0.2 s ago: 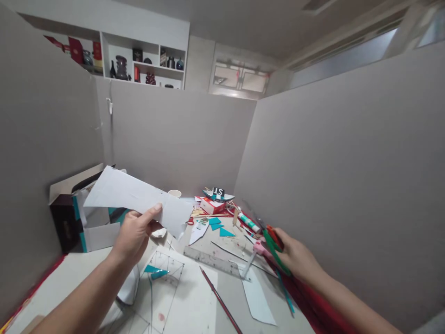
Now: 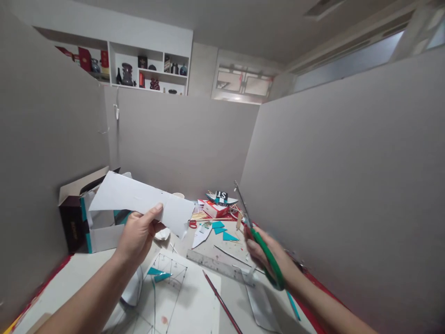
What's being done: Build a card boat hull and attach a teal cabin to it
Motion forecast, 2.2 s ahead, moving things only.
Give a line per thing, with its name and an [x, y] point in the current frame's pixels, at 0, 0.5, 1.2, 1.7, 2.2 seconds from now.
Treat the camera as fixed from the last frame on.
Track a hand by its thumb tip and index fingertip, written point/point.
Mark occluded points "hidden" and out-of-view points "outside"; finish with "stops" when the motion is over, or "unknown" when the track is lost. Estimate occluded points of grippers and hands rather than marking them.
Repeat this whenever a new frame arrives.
teal and white card strip: [143, 200] [111, 190] [153, 204] [186, 214] [157, 235]
green and orange scissors: [256, 237] [194, 237] [217, 215] [236, 199] [225, 202]
left hand: [164, 204]/[167, 205] [134, 193]/[137, 192] [174, 209]/[178, 211] [132, 186]/[128, 174] [169, 215]/[171, 212]
right hand: [242, 240]/[245, 242] [195, 240]/[182, 245] [191, 215]/[194, 211] [213, 209]/[215, 202] [213, 203]/[208, 203]

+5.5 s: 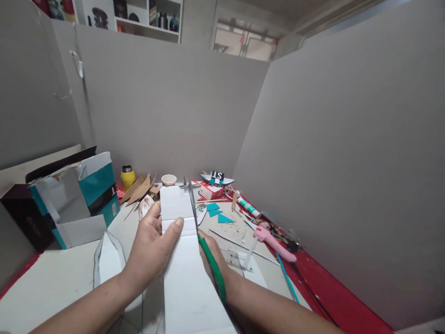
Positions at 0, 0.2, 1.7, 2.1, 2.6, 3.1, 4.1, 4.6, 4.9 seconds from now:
teal and white card strip: [184, 260] [179, 258] [146, 193] [144, 194] [140, 179] [200, 245] [197, 237] [202, 222] [205, 223]
green and orange scissors: hidden [200, 242] [229, 221] [214, 217] [200, 229] [203, 233] [216, 253] stops
left hand: [187, 217]/[181, 202] [186, 215]/[182, 200] [149, 187]/[140, 201] [148, 189]/[140, 194] [147, 195]/[156, 187] [181, 238]/[202, 226] [190, 236]/[196, 197] [197, 250]/[193, 214] [201, 249]/[196, 213]

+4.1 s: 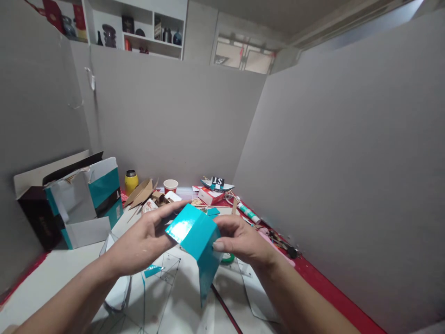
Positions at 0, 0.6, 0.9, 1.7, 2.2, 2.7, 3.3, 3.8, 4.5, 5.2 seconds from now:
teal and white card strip: [197, 236] [201, 223] [204, 223] [200, 220] [197, 224] [197, 225] [186, 217] [174, 241] [165, 270] [160, 275]
white card boat hull: [118, 289] [118, 289] [118, 289] [118, 289] [118, 289] [118, 289] [118, 289] [141, 292] [149, 302] [143, 303]
left hand: [190, 234]/[196, 199] [196, 247]/[193, 215] [200, 246]/[196, 214] [194, 243]/[201, 223] [189, 244]/[193, 238] [189, 246]/[193, 239] [107, 248]/[96, 257] [130, 263]/[134, 266] [146, 269]/[150, 275] [155, 277]/[146, 244]
right hand: [216, 246]/[203, 233] [217, 222]/[205, 207] [220, 249]/[203, 204] [215, 214]/[200, 213] [210, 217]/[200, 226] [206, 227]/[197, 203] [207, 222]/[196, 208] [202, 234]/[184, 221] [188, 260]/[171, 253] [186, 270]/[169, 261]

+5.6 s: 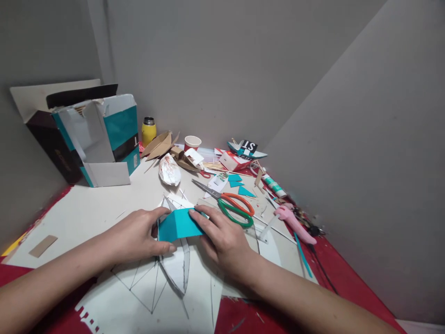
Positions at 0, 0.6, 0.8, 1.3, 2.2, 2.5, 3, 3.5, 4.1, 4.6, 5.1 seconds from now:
teal and white card strip: [179, 225] [179, 229] [178, 231] [177, 233] [186, 224] [198, 228] [205, 239] [199, 190] [188, 183] [177, 162] [186, 170]
green and orange scissors: [225, 199] [225, 199] [225, 199] [225, 199] [225, 199] [225, 199] [225, 199] [225, 199] [224, 198] [253, 200] [248, 239]
white card boat hull: [174, 257] [172, 260] [172, 261] [175, 261] [180, 269] stops
left hand: [175, 248]/[173, 216] [168, 256]/[166, 230] [165, 256]/[166, 230] [163, 257]/[167, 230] [157, 242]/[171, 223] [164, 202]/[166, 198] [216, 222]/[203, 230] [200, 173]/[189, 180] [187, 171]/[183, 177] [171, 153]/[171, 160] [182, 166]/[185, 157]
right hand: [202, 231]/[190, 213] [193, 248]/[185, 223] [192, 253]/[185, 225] [194, 255]/[185, 235] [215, 235]/[201, 222] [235, 229]/[221, 220] [242, 235]/[236, 220] [251, 205]/[251, 186] [239, 211]/[231, 203] [248, 206]/[248, 206] [259, 273]/[236, 246]

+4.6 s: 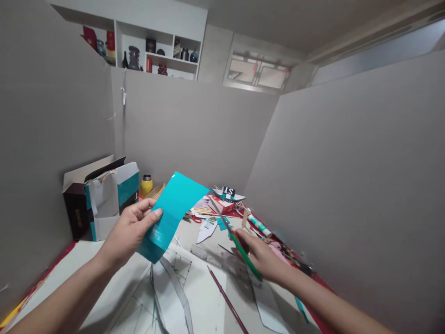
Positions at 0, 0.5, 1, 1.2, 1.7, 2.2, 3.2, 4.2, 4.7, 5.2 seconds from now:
teal and white card strip: [170, 213] [176, 218] [184, 230] [184, 231] [186, 233] [186, 236] [193, 256] [156, 233] [154, 236] [153, 241]
green and orange scissors: [236, 241] [228, 274] [223, 273] [221, 277] [220, 281] [220, 282] [219, 288] [247, 259] [223, 246] [237, 253]
teal and white card offcut: hidden hidden hidden hidden hidden hidden hidden [177, 254] [177, 254] [173, 245]
left hand: [166, 209]/[167, 212] [173, 216]/[175, 210] [180, 227]/[184, 209] [181, 228]/[184, 209] [183, 231]/[187, 211] [182, 232]/[188, 210] [190, 245]/[179, 209] [171, 211]/[166, 192] [171, 212]/[170, 196] [171, 216]/[172, 206]
right hand: [233, 247]/[235, 248] [235, 300]/[223, 284] [230, 307]/[215, 276] [231, 313]/[213, 278] [235, 318]/[213, 294] [233, 316]/[211, 290] [227, 312]/[219, 306] [250, 264]/[260, 269] [220, 255]/[223, 252] [189, 254]/[189, 257]

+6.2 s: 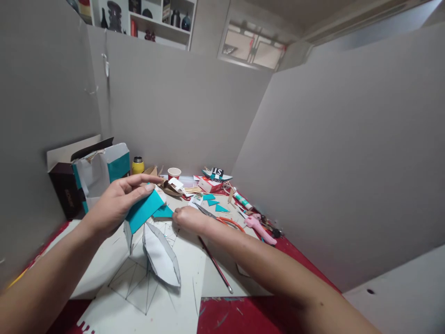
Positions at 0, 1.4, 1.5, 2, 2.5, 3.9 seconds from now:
teal and white card strip: [144, 212] [177, 192] [174, 190] [178, 202] [177, 209] [160, 235]
teal and white card offcut: [164, 212] [236, 205] stops
left hand: [158, 186]/[163, 179] [162, 188]/[166, 175] [164, 192]/[167, 176] [160, 208]/[178, 202] [176, 201]/[178, 205] [158, 230]/[157, 229]
right hand: [174, 225]/[173, 220] [188, 198]/[182, 198] [185, 197]/[181, 203] [184, 195]/[178, 197] [194, 200]/[185, 190] [171, 237]/[163, 224]

